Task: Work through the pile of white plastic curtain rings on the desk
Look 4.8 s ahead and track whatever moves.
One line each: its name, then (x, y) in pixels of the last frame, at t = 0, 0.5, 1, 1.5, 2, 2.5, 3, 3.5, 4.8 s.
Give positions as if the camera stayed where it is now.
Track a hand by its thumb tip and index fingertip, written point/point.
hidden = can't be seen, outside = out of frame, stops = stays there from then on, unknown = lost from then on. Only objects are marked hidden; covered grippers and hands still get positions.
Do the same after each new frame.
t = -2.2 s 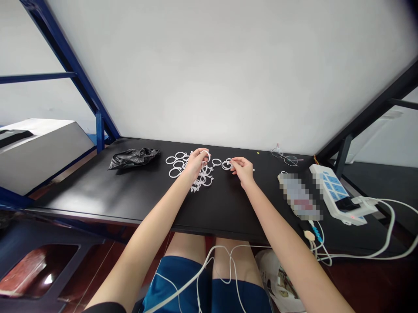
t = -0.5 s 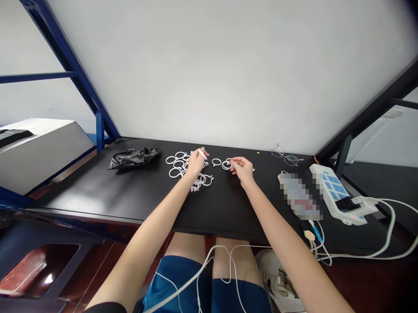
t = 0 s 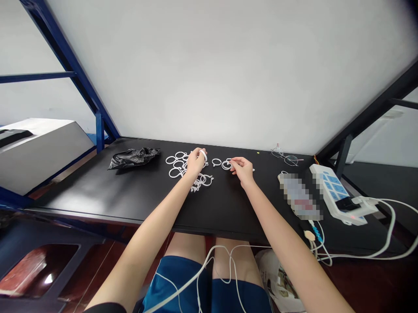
white plastic curtain ring: (203, 156) (203, 156) (207, 159) (209, 157) (211, 158) (217, 161) (219, 163) stops
left hand: (206, 150)/(207, 155) (204, 149)/(206, 154) (210, 156)/(206, 154) (211, 151)/(209, 152) (211, 154)/(211, 154) (219, 161)/(217, 161) (222, 168)/(219, 167) (220, 168)/(218, 166) (222, 160)/(216, 164)
right hand: (230, 161)/(231, 160) (230, 161)/(231, 160) (229, 161)/(231, 161) (229, 161)/(231, 161) (228, 160)/(230, 161) (222, 160)/(222, 164) (223, 161)/(223, 167) (223, 162)/(221, 166) (222, 164)/(224, 164)

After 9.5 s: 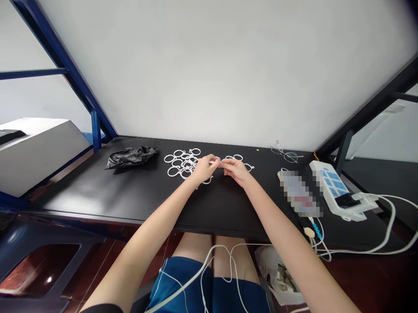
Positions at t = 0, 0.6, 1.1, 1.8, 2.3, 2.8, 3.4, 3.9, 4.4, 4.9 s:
white plastic curtain ring: (216, 163) (216, 162) (219, 163) (220, 169) (215, 171) (221, 170) stops
white plastic curtain ring: hidden hidden hidden hidden hidden hidden (211, 163) (220, 164) (211, 155) (218, 160)
left hand: (221, 159)/(219, 165) (220, 160)/(219, 165) (224, 162)/(220, 160) (221, 173)/(222, 169) (207, 165)/(214, 162) (203, 166)/(212, 160) (207, 164)/(214, 161) (216, 166)/(225, 165) (214, 155)/(215, 149) (221, 156)/(221, 155)

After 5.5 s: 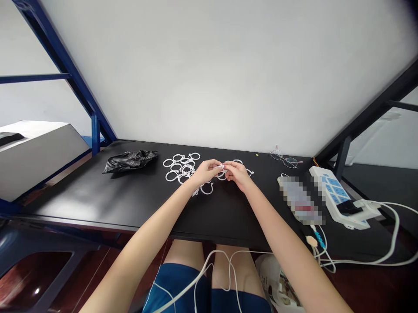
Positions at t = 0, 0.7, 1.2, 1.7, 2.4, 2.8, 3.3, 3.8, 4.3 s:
left hand: (225, 168)/(225, 167) (228, 167)/(225, 170) (227, 167)/(223, 170) (225, 163)/(221, 166) (221, 165)/(220, 164) (220, 167)/(219, 166) (217, 166)/(219, 165) (220, 166)/(222, 165) (223, 166)/(223, 163)

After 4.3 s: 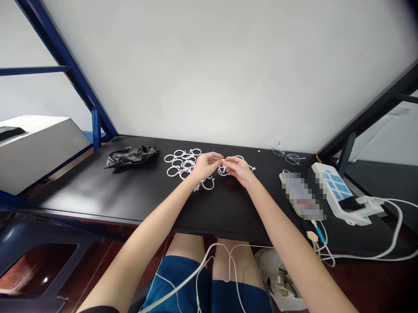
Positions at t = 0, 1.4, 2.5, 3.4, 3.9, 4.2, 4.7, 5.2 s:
left hand: (225, 161)/(224, 159) (225, 158)/(226, 160) (224, 158)/(224, 161) (225, 160)/(223, 162) (225, 163)/(225, 163) (225, 167)/(225, 165) (221, 170)/(225, 166) (210, 166)/(212, 164)

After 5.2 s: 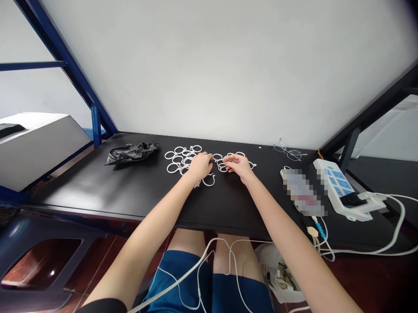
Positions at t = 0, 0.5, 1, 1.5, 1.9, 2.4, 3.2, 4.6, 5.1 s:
white plastic curtain ring: hidden (203, 165) (207, 164) (209, 162) (218, 156) stops
left hand: (211, 163)/(213, 161) (202, 158)/(208, 158) (200, 161)/(204, 161) (203, 162)/(205, 158) (214, 156)/(216, 149) (216, 156)/(218, 153) (217, 156)/(219, 154) (215, 154)/(215, 152) (219, 151)/(220, 152)
right hand: (224, 164)/(225, 161) (223, 163)/(225, 160) (222, 162)/(225, 161) (221, 161)/(225, 161) (225, 152)/(225, 158) (221, 157)/(219, 162) stops

